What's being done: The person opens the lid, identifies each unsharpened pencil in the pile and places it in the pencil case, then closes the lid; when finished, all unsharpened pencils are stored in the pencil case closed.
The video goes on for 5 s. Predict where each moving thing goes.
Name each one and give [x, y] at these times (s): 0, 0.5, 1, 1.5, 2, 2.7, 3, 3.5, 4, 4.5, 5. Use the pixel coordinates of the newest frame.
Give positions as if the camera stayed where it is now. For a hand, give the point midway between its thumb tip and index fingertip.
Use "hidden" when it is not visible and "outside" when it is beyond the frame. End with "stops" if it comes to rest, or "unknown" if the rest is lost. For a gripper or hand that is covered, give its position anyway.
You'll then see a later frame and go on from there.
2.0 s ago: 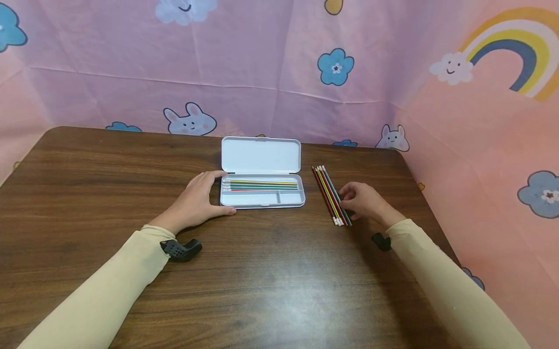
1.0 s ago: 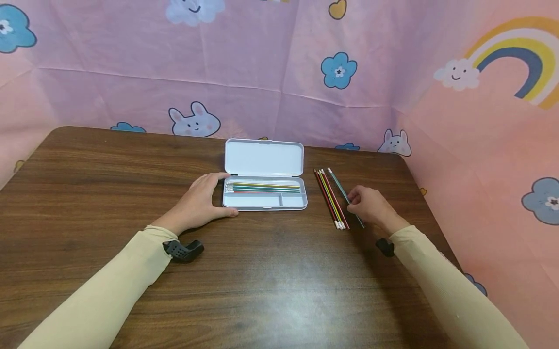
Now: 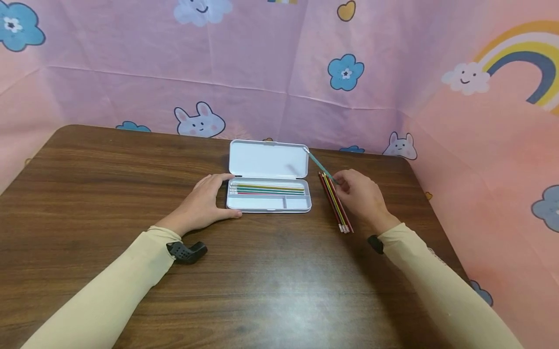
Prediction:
light blue pencil: [325, 171] [290, 174] [267, 181] stops
right hand: [326, 184] [298, 183] [274, 183] [270, 183] [270, 184] [318, 181] [332, 200] [335, 206] [335, 208] [338, 209] [341, 210]

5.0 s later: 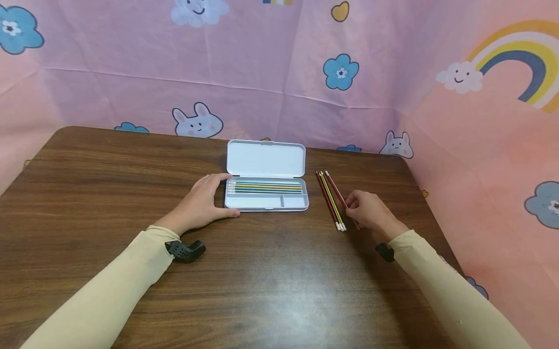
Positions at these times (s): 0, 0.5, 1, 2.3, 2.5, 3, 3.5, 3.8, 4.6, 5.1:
red pencil: [343, 201] [332, 178] [297, 174] [262, 190] stops
right hand: [338, 209] [331, 193] [300, 187] [268, 190] [269, 190] [286, 180] [316, 174] [306, 182] [296, 181] [296, 180]

